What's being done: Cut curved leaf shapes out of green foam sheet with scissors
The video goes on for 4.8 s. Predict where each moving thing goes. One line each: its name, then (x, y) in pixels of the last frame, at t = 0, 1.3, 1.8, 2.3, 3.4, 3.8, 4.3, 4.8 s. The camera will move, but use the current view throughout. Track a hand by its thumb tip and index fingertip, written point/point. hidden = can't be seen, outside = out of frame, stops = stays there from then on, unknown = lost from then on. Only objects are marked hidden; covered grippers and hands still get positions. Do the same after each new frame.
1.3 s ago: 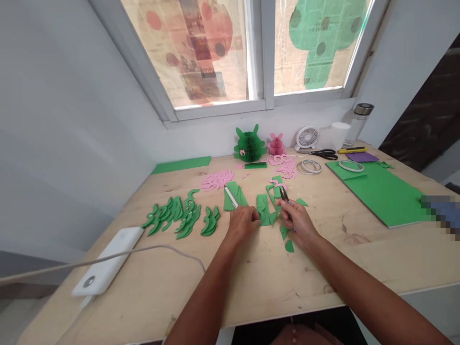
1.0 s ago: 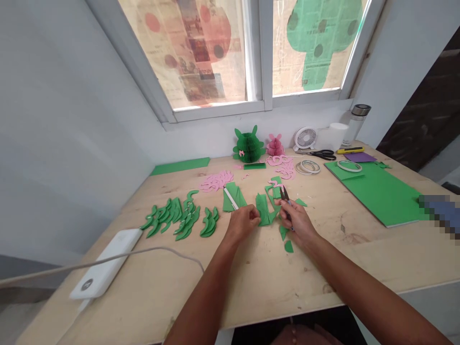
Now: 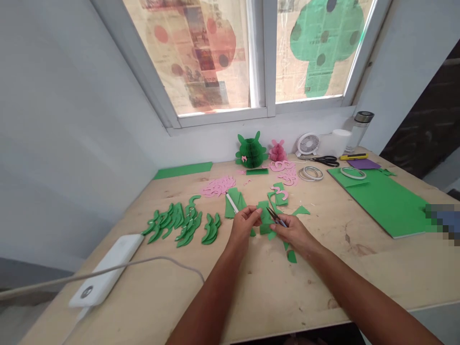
left hand: (263, 211)/(261, 214) (257, 211)/(250, 211) (263, 214)/(256, 213) stops
right hand: (270, 225)/(272, 226) (274, 214)/(272, 225) stops

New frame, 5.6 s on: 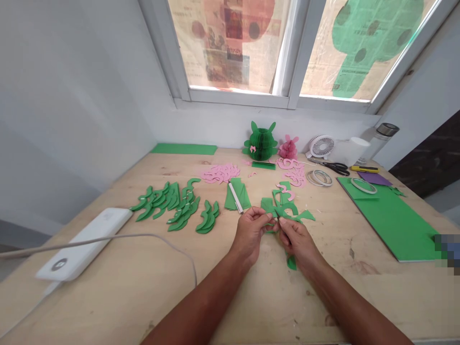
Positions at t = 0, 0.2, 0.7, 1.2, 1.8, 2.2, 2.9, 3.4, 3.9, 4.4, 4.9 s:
left hand: (274, 215)/(264, 215) (274, 215)/(264, 215) (274, 215)/(266, 212) (277, 217)/(272, 218) (277, 217)/(272, 220) (278, 217)/(272, 220) (273, 212)/(266, 215) stops

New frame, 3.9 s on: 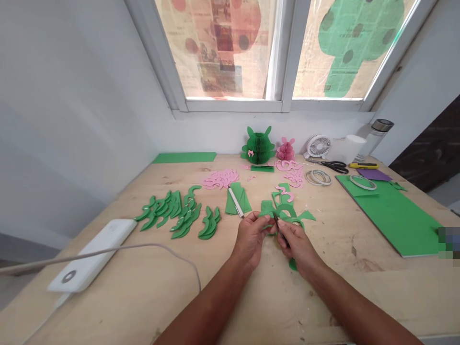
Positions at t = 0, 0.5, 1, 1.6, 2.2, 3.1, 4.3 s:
small black thread snips: (278, 227) (278, 227) (277, 227) (277, 227) (278, 227) (286, 227) (301, 215)
small green foam piece: (271, 221) (270, 222) (270, 223) (271, 221) (272, 221) (265, 215) (278, 230)
left hand: (273, 217)/(265, 220) (272, 217)/(265, 220) (272, 217)/(264, 220) (272, 218)/(264, 222) (272, 218)/(264, 221) (264, 213)/(254, 212) (283, 231)/(275, 230)
right hand: (279, 219)/(272, 234) (279, 220)/(272, 234) (278, 220)/(273, 234) (278, 220)/(272, 235) (278, 220)/(273, 236) (284, 220)/(276, 231) (288, 215)/(291, 221)

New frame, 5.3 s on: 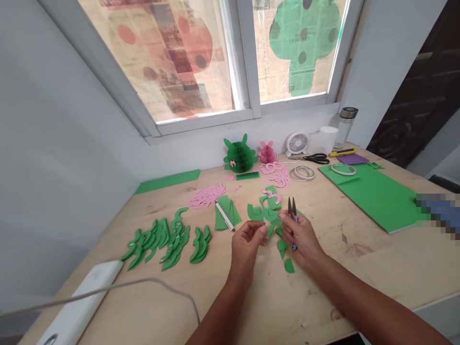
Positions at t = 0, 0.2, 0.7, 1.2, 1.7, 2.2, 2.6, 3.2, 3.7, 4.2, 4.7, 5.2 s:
small black thread snips: (293, 215) (289, 217) (275, 226) (275, 225) (266, 232) (267, 232) (266, 232) stops
left hand: (267, 227)/(264, 227) (270, 229)/(268, 229) (259, 223)/(255, 225) (258, 224)/(255, 225) (254, 223)/(252, 227) stops
right hand: (280, 214)/(283, 216) (276, 217)/(280, 220) (263, 232)/(268, 232) (263, 229)/(268, 234) (265, 225)/(263, 242) (265, 225)/(266, 243) (262, 226)/(271, 246) (263, 226)/(264, 244) (263, 226)/(268, 246) (262, 227)/(274, 249) stops

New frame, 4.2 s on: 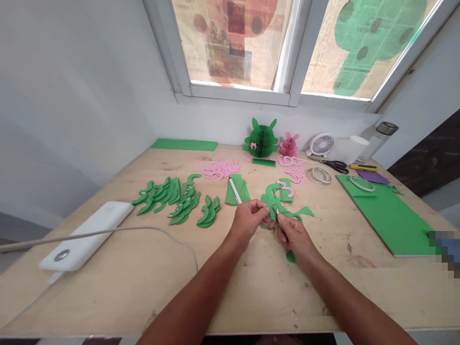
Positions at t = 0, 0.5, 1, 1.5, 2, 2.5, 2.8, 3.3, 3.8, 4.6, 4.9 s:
right hand: (279, 213)/(284, 238) (277, 214)/(283, 238) (277, 215)/(282, 235) (278, 214)/(284, 235) (279, 213)/(276, 230) stops

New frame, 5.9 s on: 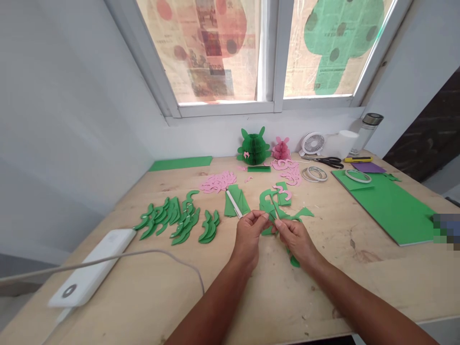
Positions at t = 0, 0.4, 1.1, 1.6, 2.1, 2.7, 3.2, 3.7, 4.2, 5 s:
small black thread snips: (277, 218) (278, 218) (292, 215) (291, 217) (289, 219) (290, 218) (291, 216) (292, 215) (295, 214) (282, 217)
small green foam piece: (266, 208) (266, 207) (274, 212) (275, 214) (273, 221) (275, 222) (276, 220) (275, 222) (275, 223) (269, 219)
left hand: (270, 215)/(267, 218) (270, 215)/(267, 218) (278, 219)/(273, 222) (278, 219)/(273, 222) (275, 220)/(268, 224) (277, 220)/(270, 223) (276, 222)/(272, 226) (277, 229)/(272, 227) (275, 223)/(271, 221) (269, 217)/(264, 218)
right hand: (275, 221)/(274, 236) (276, 220)/(274, 235) (282, 217)/(283, 221) (281, 221)/(283, 224) (278, 224)/(280, 228) (279, 223)/(280, 225) (280, 219)/(282, 224) (282, 217)/(282, 223) (282, 216)/(286, 223) (284, 215)/(277, 228)

